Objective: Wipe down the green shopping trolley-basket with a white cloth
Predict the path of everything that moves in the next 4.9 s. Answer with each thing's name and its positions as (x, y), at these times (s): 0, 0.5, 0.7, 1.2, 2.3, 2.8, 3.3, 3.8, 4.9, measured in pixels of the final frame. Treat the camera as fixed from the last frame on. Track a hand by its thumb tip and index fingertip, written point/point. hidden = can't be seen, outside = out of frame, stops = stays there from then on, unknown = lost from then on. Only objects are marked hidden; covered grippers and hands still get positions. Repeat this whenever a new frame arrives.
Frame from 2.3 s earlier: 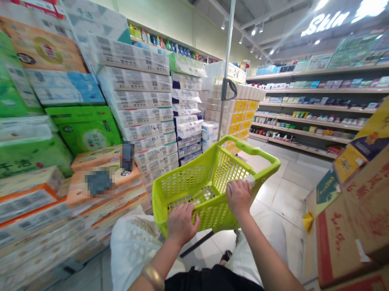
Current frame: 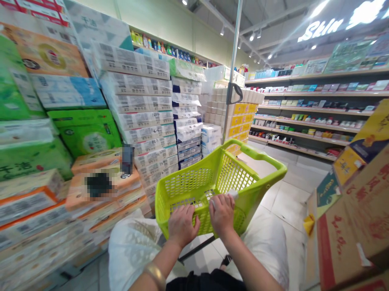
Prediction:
white cloth: (228, 196) (244, 189) (260, 182) (218, 200) (223, 198) (255, 185) (219, 201) (258, 185) (247, 189)
right hand: (212, 201)/(210, 203) (229, 194)/(228, 195) (244, 186)/(242, 186) (201, 207)/(200, 208) (208, 204)/(207, 204) (239, 189)/(237, 190) (202, 206)/(201, 207) (242, 188)/(240, 188) (232, 194)/(231, 194)

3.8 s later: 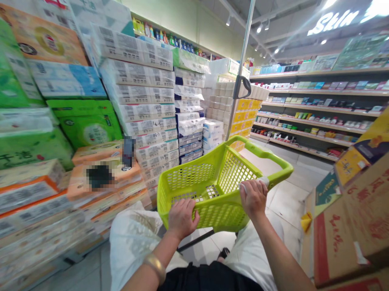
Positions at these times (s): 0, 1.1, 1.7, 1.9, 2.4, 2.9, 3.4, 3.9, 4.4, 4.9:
lime green shopping trolley: (216, 188) (216, 187) (230, 180) (234, 178) (235, 173) (220, 166) (214, 169) (213, 170) stops
white cloth: (260, 182) (248, 185) (274, 173) (288, 169) (295, 164) (250, 163) (235, 179) (251, 183) (245, 187) (246, 188)
left hand: (195, 210)/(195, 207) (195, 210)/(195, 206) (210, 203)/(211, 194) (211, 194)/(211, 188) (201, 189)/(204, 174) (220, 184)/(219, 168) (229, 179)/(233, 172) (227, 185)/(228, 186) (221, 186)/(224, 190) (220, 186)/(223, 190)
right hand: (243, 185)/(241, 184) (232, 190)/(231, 190) (263, 176)/(261, 174) (277, 170)/(275, 170) (276, 164)/(275, 166) (237, 166)/(239, 170) (231, 177)/(231, 181) (245, 186)/(239, 184) (239, 197)/(231, 192) (236, 196)/(230, 185)

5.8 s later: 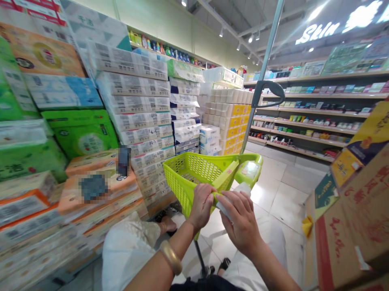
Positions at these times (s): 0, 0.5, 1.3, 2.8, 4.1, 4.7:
lime green shopping trolley: (208, 179) (208, 180) (208, 180) (210, 186) (215, 181) (222, 180)
white cloth: (234, 198) (221, 195) (237, 192) (251, 175) (240, 176) (246, 174)
left hand: (214, 193)/(217, 198) (215, 193)/(217, 199) (212, 194)/(215, 198) (201, 199)/(203, 206) (234, 210)/(221, 200) (226, 200)/(217, 190)
right hand: (224, 210)/(217, 198) (214, 196)/(212, 192) (231, 200)/(222, 188) (247, 178)/(239, 175) (224, 181)/(219, 180) (229, 177)/(226, 173)

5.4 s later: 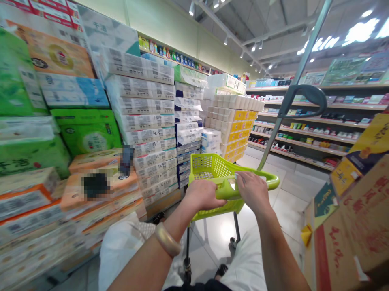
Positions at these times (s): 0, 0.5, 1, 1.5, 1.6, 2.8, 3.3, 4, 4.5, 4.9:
lime green shopping trolley: (221, 183) (219, 182) (219, 182) (220, 182) (219, 182) (220, 181) (218, 182) (213, 182) stops
white cloth: (248, 179) (253, 181) (234, 187) (235, 175) (230, 176) (249, 182) (229, 182) (250, 180) (248, 180) (246, 182)
left hand: (227, 202)/(213, 196) (224, 201)/(213, 194) (218, 201)/(210, 194) (218, 201)/(209, 194) (217, 201)/(210, 193) (215, 201)/(208, 194) (212, 198)/(203, 193) (204, 196)/(198, 190) (202, 196)/(194, 189) (196, 182)/(194, 183)
right hand: (237, 175)/(233, 174) (247, 182)/(242, 176) (223, 196)/(217, 186) (221, 179)/(216, 177) (217, 178)/(213, 179) (238, 188)/(234, 178) (214, 190)/(210, 181) (239, 180)/(235, 173) (236, 181)/(233, 174) (234, 184)/(231, 176)

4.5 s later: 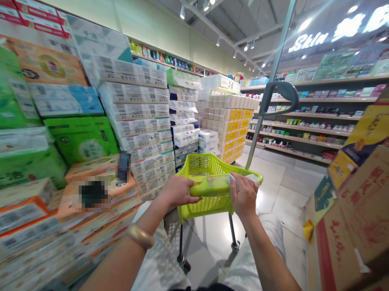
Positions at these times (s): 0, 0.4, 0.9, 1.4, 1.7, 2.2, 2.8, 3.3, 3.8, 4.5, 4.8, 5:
lime green shopping trolley: (210, 184) (208, 184) (205, 184) (203, 183) (202, 184) (201, 184) (200, 184) (200, 185) (202, 186) stops
white cloth: (245, 179) (243, 181) (237, 187) (248, 181) (241, 180) (245, 181) (245, 184) (248, 186) (243, 192) (243, 186) (245, 186) (241, 190)
left hand: (200, 199)/(193, 191) (194, 185)/(193, 186) (215, 178)/(214, 175) (213, 181)/(207, 185) (210, 182)/(205, 186) (207, 182)/(203, 186) (206, 184)/(203, 187) (205, 184)/(201, 188) (202, 186)/(201, 187) (203, 186)/(204, 186) stops
right hand: (233, 181)/(231, 174) (231, 184)/(228, 176) (223, 192)/(221, 181) (235, 183)/(233, 178) (222, 181)/(226, 190) (238, 181)/(233, 181) (244, 185)/(237, 180) (249, 186)/(242, 180) (233, 196)/(228, 187) (229, 186)/(230, 194) (231, 190)/(228, 189) (227, 194)/(223, 188)

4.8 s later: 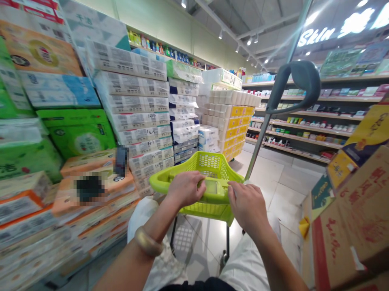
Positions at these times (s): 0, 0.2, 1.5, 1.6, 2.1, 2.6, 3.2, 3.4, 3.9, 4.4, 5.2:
white cloth: (246, 184) (241, 187) (239, 190) (240, 189) (238, 181) (236, 178) (241, 169) (247, 144) (239, 158) (228, 180) (237, 141)
left hand: (203, 183)/(204, 182) (201, 184)/(204, 181) (238, 208)/(230, 212) (236, 208)/(227, 213) (226, 204)/(218, 210) (225, 205)/(218, 211) (222, 204)/(216, 210) (221, 202)/(216, 209) (217, 202)/(211, 209) (211, 200)/(216, 192) (239, 161)/(232, 132)
right hand: (231, 187)/(228, 186) (227, 192)/(223, 186) (246, 174)/(235, 180) (246, 175)/(236, 182) (242, 180)/(242, 174) (236, 177)/(243, 173) (246, 147)/(235, 154) (258, 120)/(245, 127) (251, 136)/(236, 136) (238, 161)/(227, 165) (245, 136)/(240, 125)

